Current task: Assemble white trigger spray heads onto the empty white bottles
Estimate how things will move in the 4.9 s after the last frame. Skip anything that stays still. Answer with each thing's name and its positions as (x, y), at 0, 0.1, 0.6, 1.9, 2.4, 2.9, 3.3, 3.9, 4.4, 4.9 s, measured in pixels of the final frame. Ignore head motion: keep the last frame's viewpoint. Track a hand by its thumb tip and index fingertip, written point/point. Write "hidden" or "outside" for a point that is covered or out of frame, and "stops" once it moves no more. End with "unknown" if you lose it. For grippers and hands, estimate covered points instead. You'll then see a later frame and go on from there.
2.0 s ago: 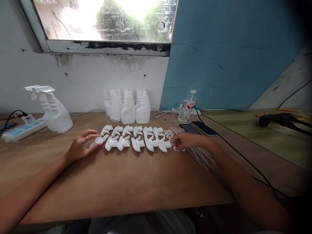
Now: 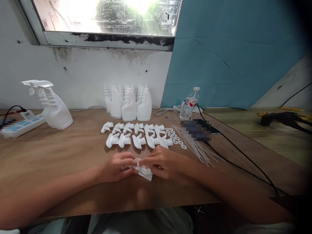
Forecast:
white trigger spray head: (143, 171) (143, 170) (144, 171) (143, 168) (144, 168) (145, 168) (145, 168) (145, 167) (144, 168) (141, 161)
thin translucent dip tube: hidden hidden hidden (156, 131) (159, 131) (162, 132) (161, 132) (156, 133) (141, 153) (144, 129)
left hand: (137, 172)/(141, 168) (137, 172)/(141, 168) (135, 173)/(140, 171) (139, 174)/(141, 162) (141, 175)/(141, 168) (141, 175)/(140, 169) (141, 175)/(139, 170) (142, 175)/(141, 169) (142, 175)/(143, 168) (142, 161)/(137, 164)
right hand: (150, 166)/(140, 168) (149, 166)/(140, 168) (177, 126)/(174, 126) (154, 139)/(150, 140) (156, 140)/(150, 142) (156, 140)/(150, 143) (156, 141)/(149, 144) (146, 151)/(143, 152) (139, 160)/(144, 164) (150, 153)/(146, 155)

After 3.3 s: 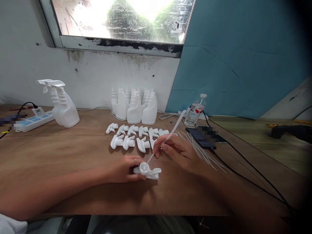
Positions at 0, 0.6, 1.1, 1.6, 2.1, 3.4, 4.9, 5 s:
white trigger spray head: (148, 172) (148, 171) (147, 172) (145, 165) (150, 144) (283, 71) (169, 113) (165, 113)
empty white bottle: (135, 110) (135, 110) (135, 110) (135, 110) (135, 110) (136, 103) (150, 155) (149, 153)
thin translucent dip tube: (169, 137) (163, 138) (147, 156) (151, 133) (186, 135) (183, 80) hidden hidden
left hand: (146, 179)/(144, 173) (146, 179)/(145, 173) (146, 179)/(147, 172) (147, 165)/(141, 168) (141, 118)/(139, 113) (137, 107)/(139, 98) (161, 145)/(150, 134) (157, 145)/(147, 131)
right hand: (163, 145)/(156, 148) (152, 155)/(149, 156) (144, 163)/(148, 168) (156, 158)/(152, 159) (162, 145)/(155, 140) (235, 70)/(252, 61) (155, 124)/(155, 106) (152, 124)/(152, 107)

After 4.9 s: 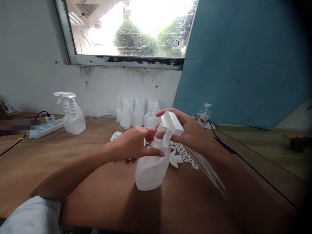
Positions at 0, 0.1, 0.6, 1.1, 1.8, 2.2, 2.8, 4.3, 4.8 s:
white trigger spray head: (170, 125) (166, 124) (156, 121) (158, 122) (158, 125) (157, 125) (157, 123) (77, 97) (76, 97)
empty white bottle: (152, 166) (151, 164) (149, 162) (151, 163) (152, 165) (151, 165) (152, 163) (85, 122) (83, 121)
left hand: (163, 156)/(152, 145) (159, 156)/(150, 142) (165, 124)/(169, 116) (163, 120)/(166, 116) (163, 124)/(166, 119) (162, 124)/(165, 120) (160, 121)/(162, 113) (89, 127)/(83, 127) (85, 127)/(72, 125)
right hand: (156, 135)/(157, 118) (154, 135)/(154, 118) (146, 134)/(147, 139) (153, 134)/(147, 137) (151, 136)/(147, 140) (155, 134)/(148, 139) (154, 136)/(146, 138) (188, 131)/(191, 129) (185, 134)/(187, 132)

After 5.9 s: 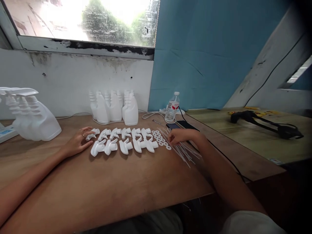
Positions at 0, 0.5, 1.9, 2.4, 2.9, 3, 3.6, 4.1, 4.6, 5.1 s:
white trigger spray head: (93, 134) (86, 136) (123, 170) stops
small white gasket ring: (169, 148) (166, 148) (122, 164) hidden hidden hidden hidden hidden hidden hidden
left hand: (92, 142)/(94, 134) (88, 138)/(85, 138) (120, 175)/(122, 167) (119, 176)/(124, 170) (119, 176)/(125, 170) (119, 175)/(125, 170) (121, 174)/(124, 170) (120, 174)/(123, 170) (120, 174)/(122, 170) (119, 176)/(121, 165)
right hand: (171, 146)/(172, 146) (168, 151)/(169, 148) (131, 167)/(126, 170) (133, 166)/(124, 172) (133, 166)/(124, 172) (133, 166)/(124, 172) (131, 167)/(125, 172) (131, 166)/(125, 169) (129, 166)/(123, 167) (133, 160)/(124, 161)

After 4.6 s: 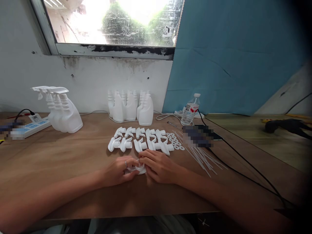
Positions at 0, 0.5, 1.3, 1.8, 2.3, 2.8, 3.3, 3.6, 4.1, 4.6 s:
thin translucent dip tube: hidden hidden hidden hidden (190, 136) (157, 129) (157, 130) (155, 128) (156, 128) (156, 131)
left hand: (137, 172)/(138, 168) (135, 174)/(137, 164) (134, 174)/(140, 162) (135, 174)/(141, 161) (136, 174)/(143, 160) (137, 173)/(143, 160) (137, 173)/(143, 160) (137, 173)/(143, 161) stops
right hand: (146, 166)/(140, 166) (150, 160)/(141, 160) (187, 140)/(194, 144) (188, 141)/(192, 145) (186, 118)/(190, 121) (161, 126)/(163, 124) (155, 134)/(153, 129) (141, 156)/(142, 158) (141, 157)/(144, 161) (141, 159)/(143, 163)

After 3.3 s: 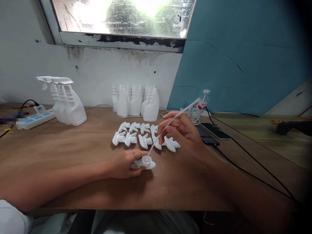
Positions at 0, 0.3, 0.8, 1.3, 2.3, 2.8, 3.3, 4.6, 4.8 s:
white trigger spray head: (145, 163) (146, 164) (146, 163) (146, 164) (184, 120) (235, 98) (297, 95) (169, 100) (176, 100)
empty white bottle: (151, 107) (151, 107) (151, 107) (151, 107) (151, 107) (152, 108) (147, 103) (159, 151) (161, 152)
thin translucent dip tube: (169, 123) (164, 122) (165, 122) (165, 126) (176, 97) (187, 94) (197, 94) hidden hidden
left hand: (142, 168)/(149, 155) (142, 168)/(149, 156) (143, 168)/(149, 159) (143, 168)/(151, 158) (159, 104)/(162, 103) (157, 99)/(156, 94) (149, 101)/(148, 92) (160, 115)/(158, 108) (178, 92)/(167, 87)
right hand: (167, 128)/(164, 122) (148, 151)/(149, 153) (148, 152)/(151, 156) (148, 154)/(149, 158) (184, 127)/(187, 120) (234, 105)/(242, 98) (271, 108)/(288, 99) (170, 108)/(164, 103) (168, 108)/(163, 102)

